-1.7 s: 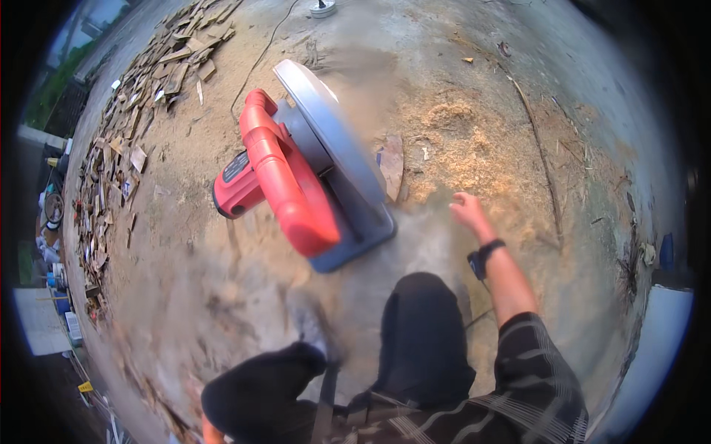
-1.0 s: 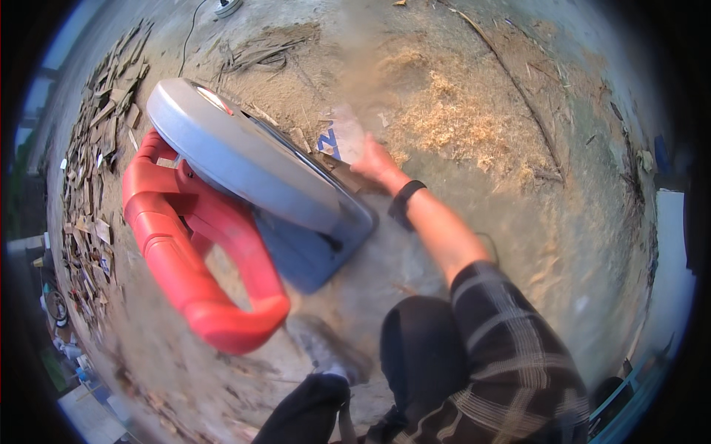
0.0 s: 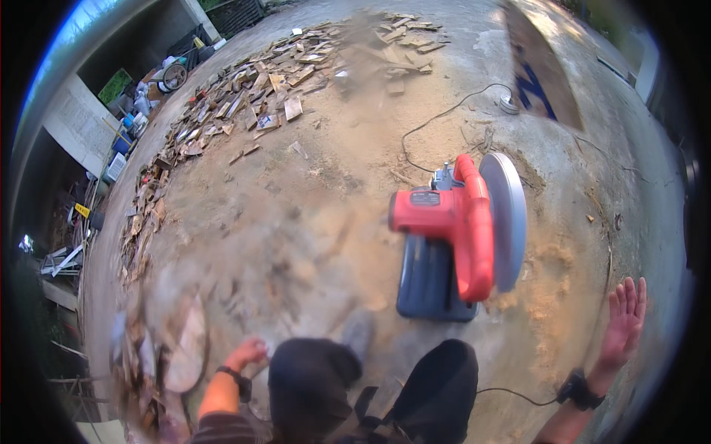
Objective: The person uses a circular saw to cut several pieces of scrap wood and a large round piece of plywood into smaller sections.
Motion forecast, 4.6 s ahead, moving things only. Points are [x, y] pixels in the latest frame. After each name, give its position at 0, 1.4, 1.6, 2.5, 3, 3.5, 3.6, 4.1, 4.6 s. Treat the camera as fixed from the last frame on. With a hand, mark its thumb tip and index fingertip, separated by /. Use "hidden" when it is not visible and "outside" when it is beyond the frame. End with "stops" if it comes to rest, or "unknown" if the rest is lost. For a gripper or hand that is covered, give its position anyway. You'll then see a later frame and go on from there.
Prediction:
large half-round plywood board: [189, 350] [189, 350] [189, 350] [189, 350] [190, 350] [176, 350] [177, 350] [171, 366] [182, 369]
left hand: [265, 345]/[266, 348] outside outside [192, 382]/[200, 386] [189, 381]/[197, 383] [179, 385]/[185, 383] [180, 384]/[185, 381] [196, 402]/[196, 401] [185, 420]/[191, 413]
right hand: [633, 324]/[635, 284] [472, 357]/[470, 353] [487, 368]/[485, 365] [473, 401]/[480, 397] [483, 416]/[491, 410] [270, 310]/[284, 289] [234, 304]/[242, 287] [225, 342]/[237, 343] [216, 353]/[220, 347]

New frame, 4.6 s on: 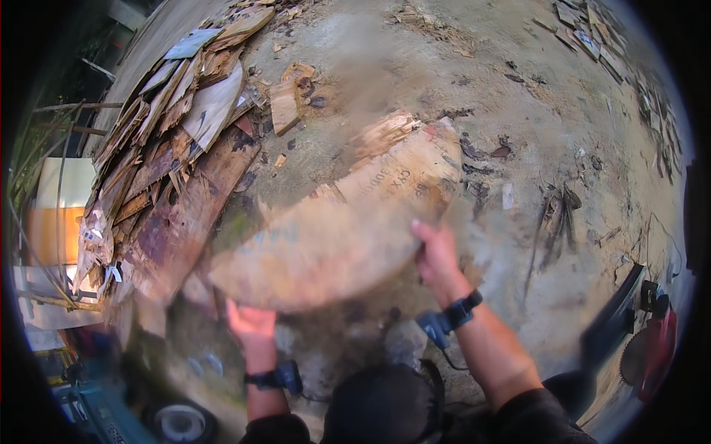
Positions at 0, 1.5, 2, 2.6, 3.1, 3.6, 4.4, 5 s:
large half-round plywood board: [344, 231] [583, 341] [590, 344] [573, 328] [578, 329] [579, 328] [569, 323] [568, 323]
left hand: [232, 298]/[245, 276] [558, 274]/[555, 265] [578, 258]/[568, 255] [573, 245]/[559, 245] [565, 245]/[551, 243] [566, 245]/[554, 243] [564, 238]/[548, 235] [564, 234]/[546, 232]
right hand: [413, 227]/[414, 215] [565, 385]/[566, 375] [554, 378]/[549, 374] [571, 401]/[568, 397] unknown

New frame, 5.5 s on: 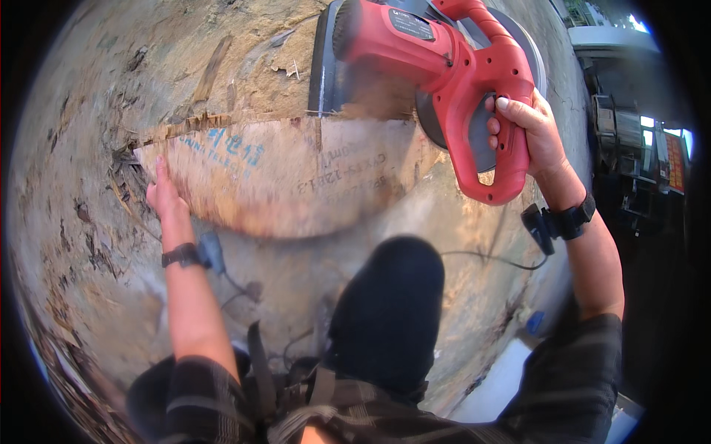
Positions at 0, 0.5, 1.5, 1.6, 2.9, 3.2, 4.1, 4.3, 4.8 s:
large half-round plywood board: [291, 174] [292, 170] [298, 169] [300, 170] [329, 139] [330, 130] [325, 129] [328, 129] [356, 126]
red circular chop saw: [461, 80] [443, 96] [484, 58] [486, 54] [462, 75] [459, 80] [443, 87] [476, 54] [477, 54]
left hand: [160, 156]/[164, 165] [161, 148]/[166, 158] [166, 147]/[170, 149] [168, 148]/[171, 149] [208, 98]/[202, 109] [211, 89]/[206, 100] [211, 87]/[205, 99] [215, 88]/[212, 95] [255, 85]/[249, 95]
right hand: [499, 100]/[495, 89] [471, 134]/[470, 117] [535, 61]/[522, 60] [539, 54]/[524, 54] [505, 92]/[495, 79] [490, 110]/[486, 92] [470, 120]/[471, 102] [530, 56]/[511, 50] [535, 52]/[516, 46]

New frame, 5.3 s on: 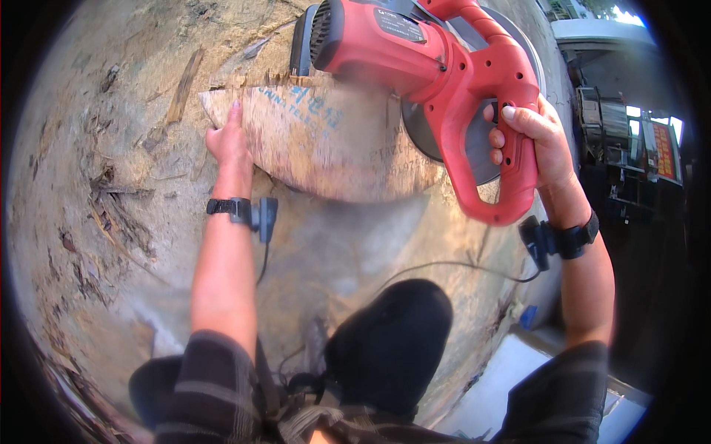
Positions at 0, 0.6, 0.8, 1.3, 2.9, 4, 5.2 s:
large half-round plywood board: [342, 141] [333, 145] [319, 146] [338, 135] [360, 140] [360, 139] [340, 151]
red circular chop saw: [458, 80] [424, 104] [407, 115] [476, 79] [486, 45] [471, 68] [417, 110]
left hand: [235, 103]/[231, 110] [236, 100]/[233, 110] [239, 101]/[236, 109] [229, 109]/[233, 117] [276, 93]/[248, 95] [290, 96]/[266, 99] [293, 95]/[267, 100]
right hand: [509, 107]/[496, 95] [451, 160]/[456, 130] [424, 173]/[435, 144] [503, 79]/[488, 69] [547, 28]/[531, 44] [523, 89]/[511, 87] [434, 172]/[443, 141]

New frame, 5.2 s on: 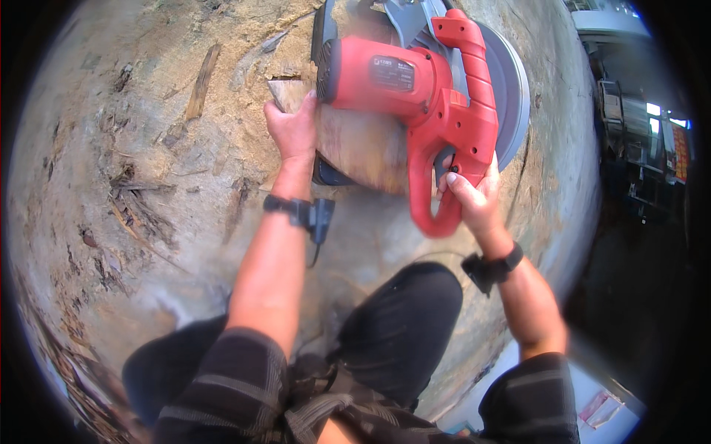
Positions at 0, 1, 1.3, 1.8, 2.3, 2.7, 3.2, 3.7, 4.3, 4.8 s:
large half-round plywood board: [361, 147] [394, 133] [408, 135] [394, 134] [388, 139] [376, 141] [380, 137] [401, 137] [421, 139] [412, 138]
red circular chop saw: [439, 109] [509, 40] [507, 46] [484, 70] [467, 89] [443, 104] [452, 101] [503, 55] [503, 51] [497, 73]
left hand: [312, 91]/[286, 95] [328, 82]/[313, 85] [343, 91]/[330, 95] [342, 87]/[326, 92] [341, 86]/[328, 90] [340, 92]/[333, 85] [342, 100]/[332, 86] [346, 103]/[333, 95] [377, 110]/[354, 100] [371, 108]/[361, 101]
right hand: [454, 173]/[464, 140] [577, 38]/[559, 44] [576, 45]/[554, 45] [536, 112]/[523, 96] [502, 145]/[500, 113] [465, 167]/[474, 132] [480, 154]/[483, 123] [572, 54]/[547, 51] [569, 48]/[551, 52] [550, 93]/[537, 89]

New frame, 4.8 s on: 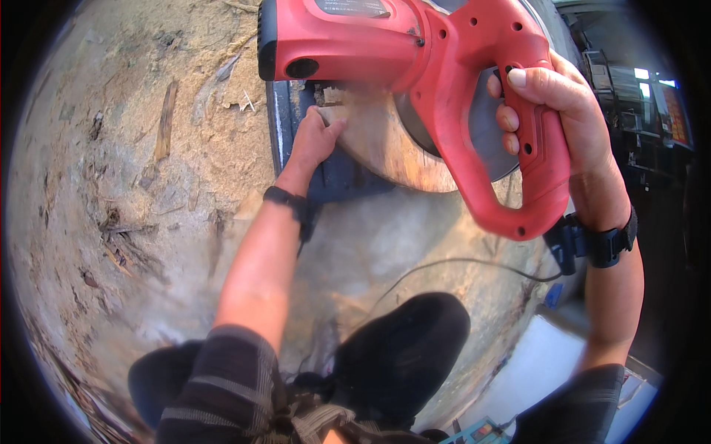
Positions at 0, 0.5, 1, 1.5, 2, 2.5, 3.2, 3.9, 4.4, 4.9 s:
large half-round plywood board: [387, 144] [376, 135] [376, 139] [361, 142] [384, 137] [396, 142] [404, 143] [388, 139] [382, 140] hidden
red circular chop saw: [444, 61] [432, 84] [417, 87] [400, 110] [436, 53] [446, 38] [441, 52] [426, 78] [414, 92] [396, 114]
left hand: [338, 119]/[328, 113] [340, 111]/[334, 101] [344, 108]/[343, 95] [341, 108]/[343, 94] [333, 108]/[322, 109] [342, 114]/[329, 112] [356, 130]/[353, 129] [362, 116]/[352, 106] [367, 112]/[370, 103] [370, 112]/[371, 102]
right hand: [516, 74]/[501, 71] [483, 127]/[473, 99] [465, 157]/[461, 116] [421, 186]/[432, 143] [516, 71]/[499, 65] [536, 33]/[504, 28] [523, 66]/[502, 55] [483, 129]/[474, 100] [456, 162]/[459, 119] [419, 191]/[433, 146]

